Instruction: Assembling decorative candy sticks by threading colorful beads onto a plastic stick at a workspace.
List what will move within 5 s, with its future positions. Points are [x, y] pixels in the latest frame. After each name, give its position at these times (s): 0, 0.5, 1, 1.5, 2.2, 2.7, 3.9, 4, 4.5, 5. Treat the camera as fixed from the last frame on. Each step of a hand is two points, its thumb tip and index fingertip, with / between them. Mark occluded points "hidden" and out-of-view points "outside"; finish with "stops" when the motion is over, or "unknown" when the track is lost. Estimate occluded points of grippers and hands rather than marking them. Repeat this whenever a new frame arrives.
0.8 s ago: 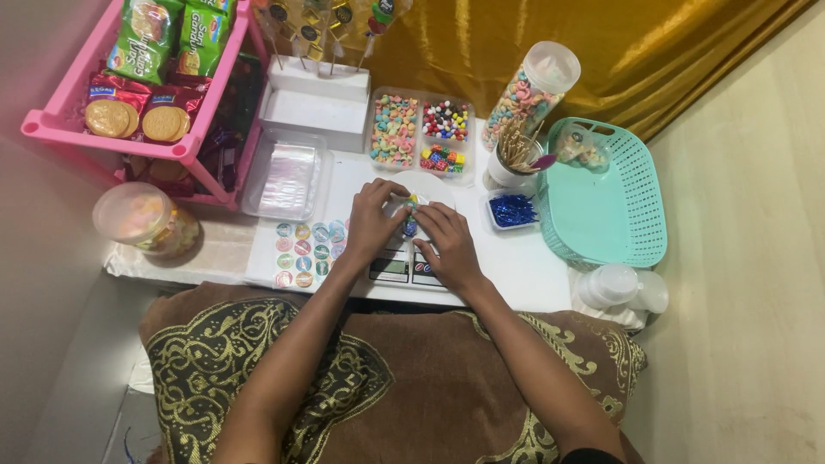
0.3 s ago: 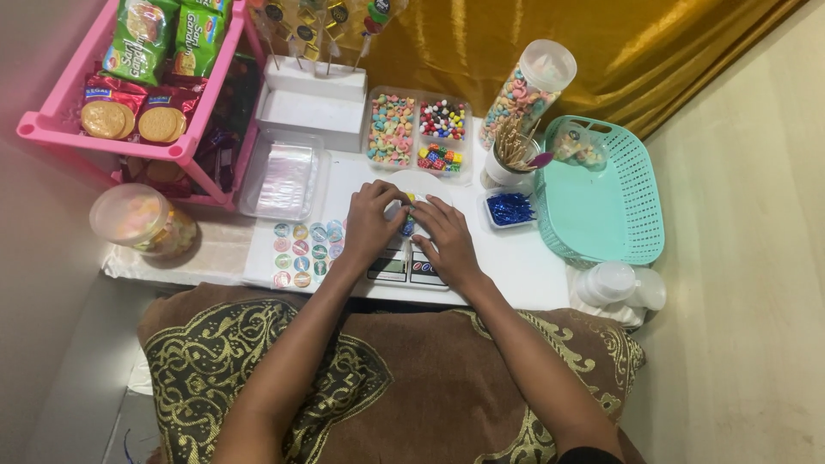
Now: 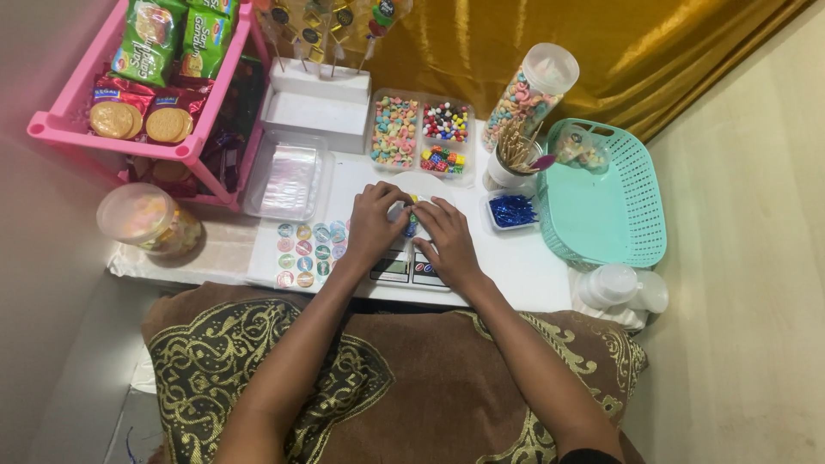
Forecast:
wrapped candy stick with colorful beads: [411, 218] [411, 218] [411, 218] [411, 218] [411, 218] [411, 218] [404, 223] [405, 222] [398, 182] [307, 82]
left hand: [408, 212]/[410, 207] [408, 215]/[411, 207] [404, 215]/[411, 203] [401, 212]/[413, 202] [401, 213]/[412, 201] [403, 209]/[394, 204] [391, 252]/[386, 251] [394, 252]/[388, 252] [387, 212]/[386, 213] [319, 121]/[316, 118]
right hand: [409, 238]/[409, 208] [411, 236]/[406, 207] [408, 239]/[402, 211] [410, 238]/[409, 205] [410, 238]/[403, 211] [412, 237]/[410, 204] [428, 223]/[431, 198] [429, 222]/[432, 197] [436, 218]/[440, 196] [435, 219]/[439, 199]

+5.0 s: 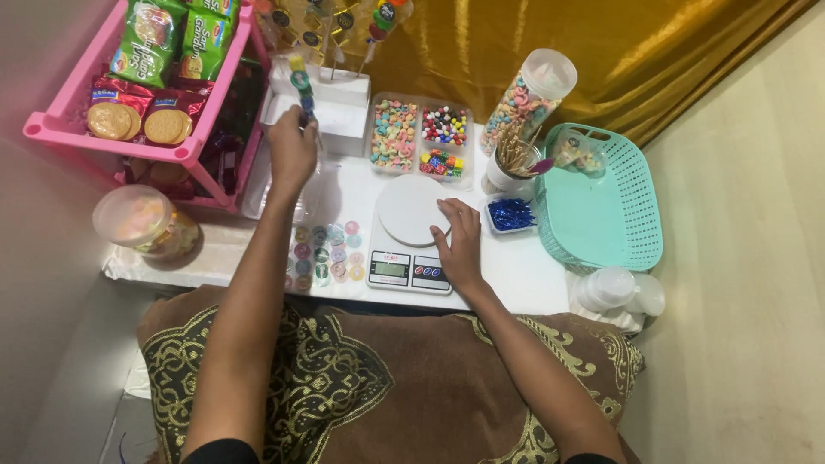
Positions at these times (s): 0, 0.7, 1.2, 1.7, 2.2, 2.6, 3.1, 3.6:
wrapped candy stick with colorful beads: [303, 88] [267, 63] [273, 65] stops
left hand: [315, 126]/[312, 123] [279, 94]/[270, 78] [282, 102]/[278, 86] [282, 103]/[280, 95] [295, 111]/[271, 95] [407, 193]/[399, 161] [427, 224]/[422, 196] [425, 223]/[421, 197]

